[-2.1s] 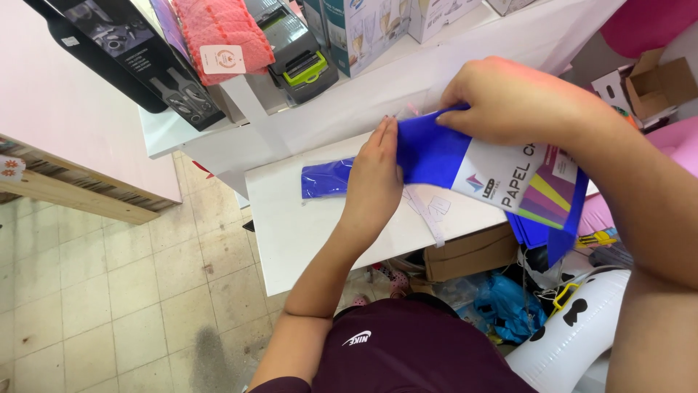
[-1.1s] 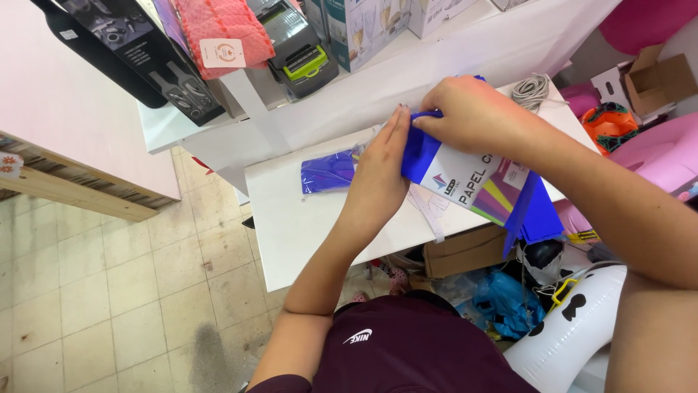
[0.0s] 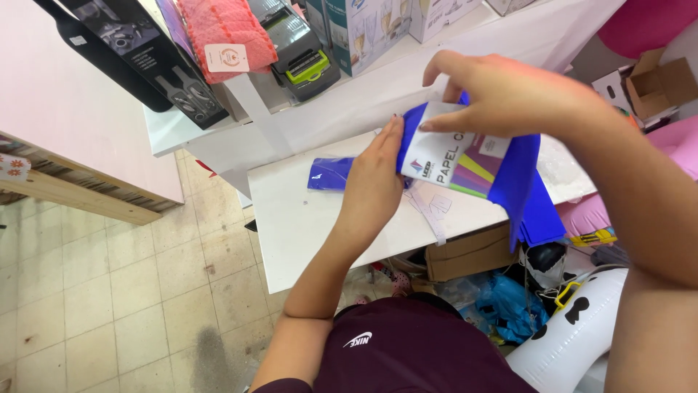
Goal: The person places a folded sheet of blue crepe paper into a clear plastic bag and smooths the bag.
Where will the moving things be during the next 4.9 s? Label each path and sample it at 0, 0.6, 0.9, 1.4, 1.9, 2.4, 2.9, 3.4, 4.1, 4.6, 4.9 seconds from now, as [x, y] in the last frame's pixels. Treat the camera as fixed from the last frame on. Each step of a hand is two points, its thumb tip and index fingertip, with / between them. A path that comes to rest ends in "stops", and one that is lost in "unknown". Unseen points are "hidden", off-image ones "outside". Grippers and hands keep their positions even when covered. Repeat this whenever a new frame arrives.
clear plastic bag with blue crepe paper: [347, 174] [352, 171] [344, 171] [338, 163] [343, 170] [352, 173] [353, 173] [354, 177] [363, 187] stops
folded blue crepe paper sheet with label: [453, 156] [440, 156] [439, 147] [405, 145] [398, 188] [405, 200] [401, 203] [406, 202] [412, 222] [410, 223] [411, 231]
left hand: [384, 173]/[399, 116] [413, 178]/[416, 124] [400, 175]/[406, 116] [387, 170]/[399, 126] [377, 193]/[403, 167] [376, 205]/[407, 181] [379, 209]/[408, 182] [384, 219]/[411, 184] [374, 233]/[419, 205] stops
right hand: [424, 125]/[432, 92] [432, 117]/[431, 119] [449, 115]/[451, 96] [428, 105]/[405, 104] [428, 193]/[413, 183] [418, 233]/[412, 215] [429, 225]/[419, 209] [445, 219]/[436, 204] [445, 257]/[427, 229] [436, 234]/[420, 222] [434, 211]/[413, 214]

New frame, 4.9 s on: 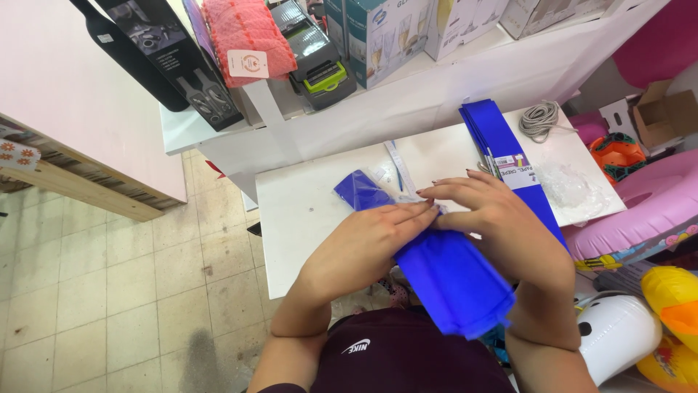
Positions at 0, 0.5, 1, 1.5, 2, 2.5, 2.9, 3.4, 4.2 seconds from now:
clear plastic bag with blue crepe paper: [378, 196] [424, 218] [410, 211] [415, 219] [417, 227] [424, 230] [417, 233] [410, 228] [402, 231]
folded blue crepe paper sheet with label: [425, 242] [448, 181] [439, 160] [437, 192] [435, 203] [436, 214] [417, 231] [408, 226] [402, 229]
left hand: [387, 243]/[437, 212] [400, 207]/[400, 146] [409, 199]/[416, 181] [409, 209]/[427, 186] [406, 213]/[429, 184] [404, 213]/[429, 184] [401, 220]/[431, 193] [380, 199]/[403, 177] [386, 214]/[399, 185]
right hand: [450, 224]/[428, 226] [459, 183]/[466, 153] [456, 177]/[460, 167] [460, 193]/[447, 152] [456, 213]/[441, 174] [469, 201]/[467, 191] [449, 218]/[442, 216] [460, 249]/[447, 199] [461, 199]/[469, 157]

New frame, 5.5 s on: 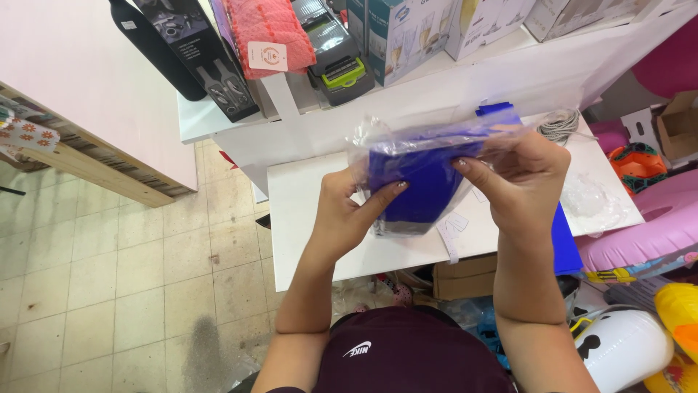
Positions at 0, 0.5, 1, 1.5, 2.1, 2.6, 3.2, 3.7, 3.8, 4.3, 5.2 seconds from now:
clear plastic bag with blue crepe paper: [414, 194] [352, 161] [375, 205] [388, 208] [388, 221] [383, 222] stops
folded blue crepe paper sheet with label: [414, 191] [345, 162] [372, 206] [386, 208] [386, 221] stops
left hand: [401, 187]/[400, 178] [390, 155]/[409, 134] [416, 191]/[427, 170] [432, 214]/[445, 196] [460, 231]/[460, 226] [528, 194]/[534, 191] [530, 177]/[526, 165] [514, 176]/[513, 168] [514, 175]/[514, 167] [523, 178]/[515, 169] [517, 167]/[522, 163]
right hand: [456, 162]/[471, 146] [408, 196]/[439, 118] [431, 178]/[436, 165] [465, 197]/[471, 188] [494, 220]/[502, 215] [548, 189]/[553, 187] [540, 169]/[552, 159] [537, 172]/[547, 161] [535, 171]/[544, 161] [531, 177]/[542, 162] [550, 159]/[558, 136]

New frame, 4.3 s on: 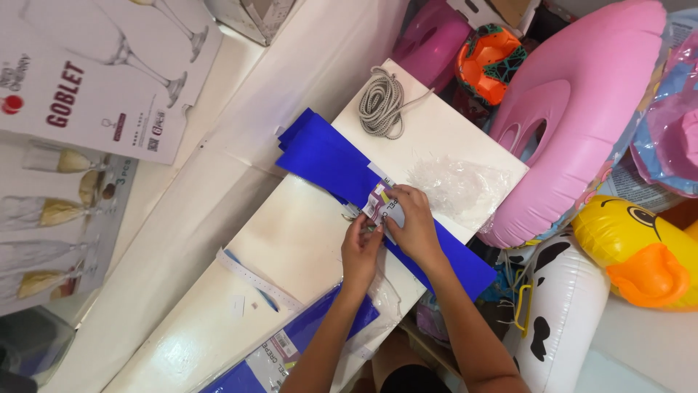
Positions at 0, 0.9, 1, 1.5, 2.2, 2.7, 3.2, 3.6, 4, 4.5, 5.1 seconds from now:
clear plastic bag with blue crepe paper: [275, 358] [275, 358] [275, 358] [275, 358] [275, 358] [275, 358] [275, 358] [275, 358] [272, 363] outside outside
folded blue crepe paper sheet with label: [274, 359] [274, 359] [274, 359] [274, 359] [274, 359] [274, 359] [274, 359] [274, 359] [271, 364] outside outside
folded blue crepe paper sheet with label: [382, 207] [370, 298] [371, 329] outside outside outside [426, 392] [415, 337] [411, 339] [392, 387] outside
left hand: [379, 228]/[366, 213] [351, 295]/[357, 270] [342, 321]/[340, 290] outside outside outside [373, 347]/[366, 325] [375, 310]/[361, 289] [340, 315]/[339, 314] outside outside
right hand: [388, 221]/[386, 196] [374, 311]/[363, 269] [373, 359]/[360, 306] outside outside outside [407, 368]/[404, 335] [399, 317]/[390, 286] [396, 321]/[384, 298] outside/[357, 319] outside

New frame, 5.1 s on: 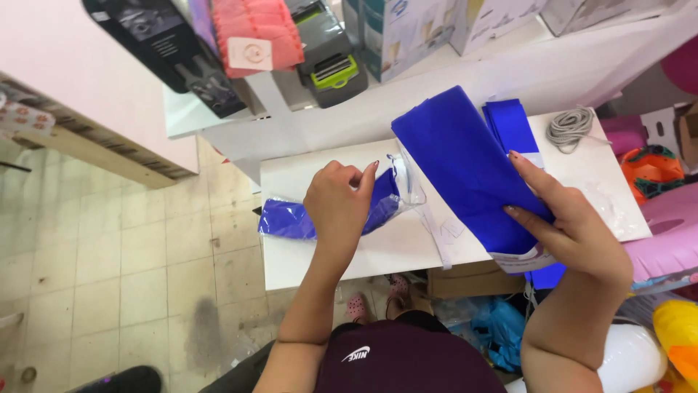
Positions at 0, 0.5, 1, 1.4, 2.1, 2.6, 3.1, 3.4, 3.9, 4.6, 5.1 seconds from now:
clear plastic bag with blue crepe paper: [314, 219] [312, 219] [317, 213] [310, 214] [316, 216] [321, 214] [329, 223] [316, 228] [325, 222] [333, 205] [332, 209]
folded blue crepe paper sheet with label: [312, 221] [311, 219] [316, 213] [309, 213] [315, 216] [320, 213] [328, 223] [314, 228] [324, 222] [326, 207] [330, 218]
folded blue crepe paper sheet with label: [510, 235] [539, 237] [518, 205] [496, 223] [496, 219] [465, 217] [465, 240] [451, 230] [445, 226] [426, 202] [419, 226]
left hand: [373, 164]/[361, 194] [360, 200]/[355, 165] [373, 208]/[356, 166] [347, 208]/[346, 174] [363, 222]/[363, 183] [373, 223]/[372, 181] [392, 224]/[388, 194] [371, 206]/[373, 196] [375, 220]/[378, 187] [377, 226]/[373, 186] [388, 226]/[381, 182]
right hand: [514, 216]/[514, 160] [507, 203]/[441, 170] [438, 175]/[397, 166] [427, 187]/[433, 191] [418, 200]/[410, 202] [412, 176]/[410, 165] [391, 220]/[394, 218] [402, 171]/[401, 182] [414, 202]/[437, 194] [412, 170]/[412, 165] [397, 205]/[397, 186]

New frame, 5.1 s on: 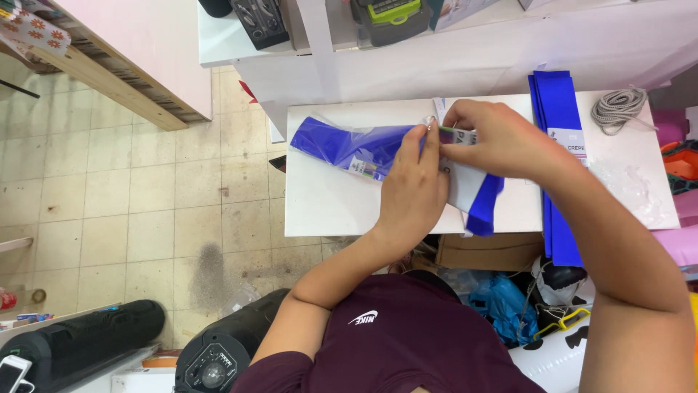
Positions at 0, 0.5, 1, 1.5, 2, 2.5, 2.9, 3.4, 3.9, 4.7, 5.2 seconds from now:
clear plastic bag with blue crepe paper: [365, 155] [371, 156] [375, 158] [382, 161] [383, 157] [383, 163] [384, 156] [421, 231] [424, 245] [426, 233] [428, 219]
folded blue crepe paper sheet with label: [464, 175] [457, 176] [449, 179] [453, 188] [460, 178] [466, 192] [453, 218] [435, 215] [438, 223] [432, 219] [434, 206]
left hand: [431, 172]/[432, 123] [432, 177]/[437, 126] [429, 181]/[441, 126] [430, 189]/[451, 140] [435, 182]/[451, 135] [428, 184]/[461, 143] [416, 197]/[455, 170] [399, 186]/[461, 165] [412, 193]/[471, 176] [408, 179]/[483, 159] [410, 167]/[474, 149]
right hand: [446, 150]/[446, 131] [446, 150]/[433, 140] [452, 167]/[445, 139] [465, 172]/[451, 155] [493, 162]/[477, 138] [522, 152]/[477, 137] [485, 209]/[461, 202] [468, 194]/[450, 197] [494, 195]/[459, 202] [461, 208]/[459, 206] [450, 295]/[431, 186]

